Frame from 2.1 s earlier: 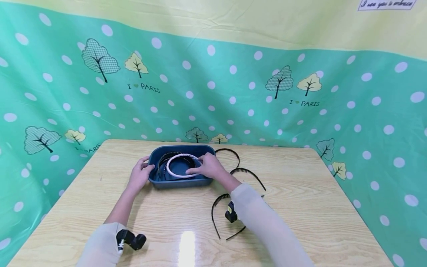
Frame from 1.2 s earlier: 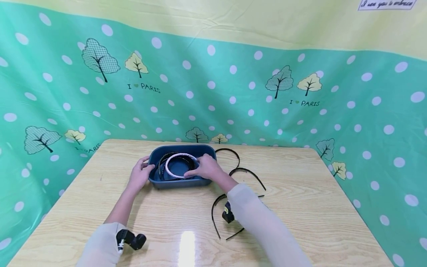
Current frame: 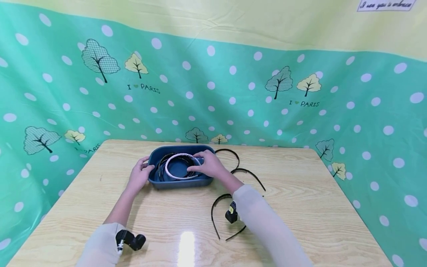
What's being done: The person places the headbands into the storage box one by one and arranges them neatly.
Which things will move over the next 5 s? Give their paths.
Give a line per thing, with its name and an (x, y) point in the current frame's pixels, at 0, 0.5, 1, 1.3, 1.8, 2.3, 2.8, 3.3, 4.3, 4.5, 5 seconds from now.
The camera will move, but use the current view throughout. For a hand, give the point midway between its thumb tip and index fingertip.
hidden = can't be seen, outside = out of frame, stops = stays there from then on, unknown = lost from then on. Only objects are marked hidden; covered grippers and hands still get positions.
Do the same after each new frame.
right hand: (187, 164) (194, 158) (207, 157) (214, 158) (225, 159) (236, 162) (243, 165) (247, 170) (248, 174) (248, 173) (251, 172)

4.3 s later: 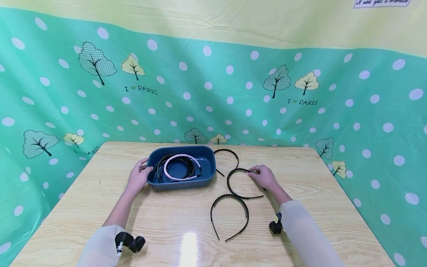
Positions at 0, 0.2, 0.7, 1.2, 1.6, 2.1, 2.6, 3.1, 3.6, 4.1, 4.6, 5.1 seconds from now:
black toothed headband: (230, 174) (230, 173) (230, 171) (230, 169) (228, 167) (224, 164) (221, 161) (217, 159) (212, 158) (203, 157) (196, 155) (189, 154)
right hand: (247, 173) (247, 173) (250, 172) (252, 169) (251, 166) (248, 164) (246, 161) (243, 159) (237, 157) (229, 155) (221, 153) (214, 152)

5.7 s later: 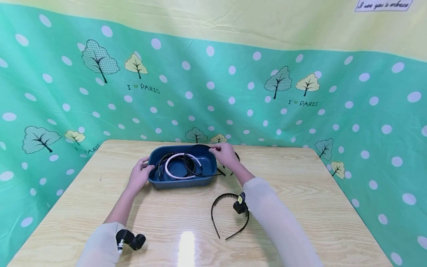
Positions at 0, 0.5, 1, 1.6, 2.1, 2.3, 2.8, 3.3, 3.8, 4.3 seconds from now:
black toothed headband: (188, 150) (183, 149) (180, 147) (177, 150) (173, 156) (172, 157) (172, 158) stops
right hand: (206, 149) (201, 148) (199, 146) (196, 149) (193, 152) (192, 154) (193, 156) stops

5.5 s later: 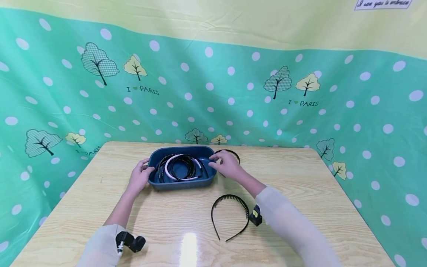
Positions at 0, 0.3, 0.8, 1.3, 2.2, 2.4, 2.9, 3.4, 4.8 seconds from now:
black toothed headband: (230, 196) (230, 196) (230, 196) (230, 196) (230, 194) (230, 194) (231, 195) (234, 194) (224, 168)
right hand: (207, 163) (210, 164) (217, 170) (225, 183) (235, 202) (235, 203) (236, 203) (238, 200) (234, 174)

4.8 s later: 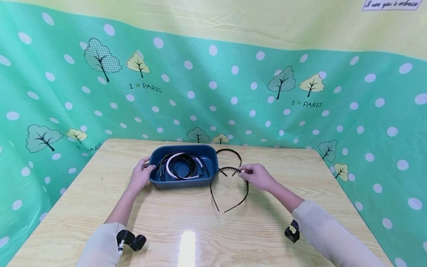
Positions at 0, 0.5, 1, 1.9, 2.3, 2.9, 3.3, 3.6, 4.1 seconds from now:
black toothed headband: (229, 168) (227, 167) (227, 165) (226, 163) (224, 161) (222, 159) (221, 157) (220, 154) (217, 152)
right hand: (236, 174) (235, 173) (235, 171) (233, 169) (232, 167) (229, 164) (228, 162) (227, 159) (224, 157)

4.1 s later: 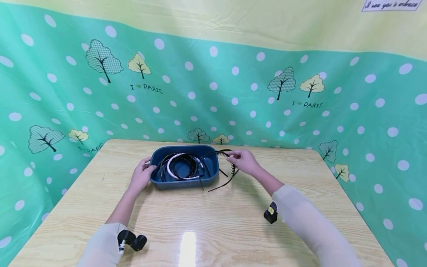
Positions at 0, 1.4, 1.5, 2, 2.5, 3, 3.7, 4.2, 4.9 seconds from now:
black toothed headband: (218, 152) (206, 146) (205, 146) (203, 144) (201, 145) (199, 147) (196, 151) (196, 154) (195, 155)
right hand: (224, 157) (212, 151) (212, 151) (210, 150) (207, 151) (205, 153) (204, 157) (203, 156) (205, 153)

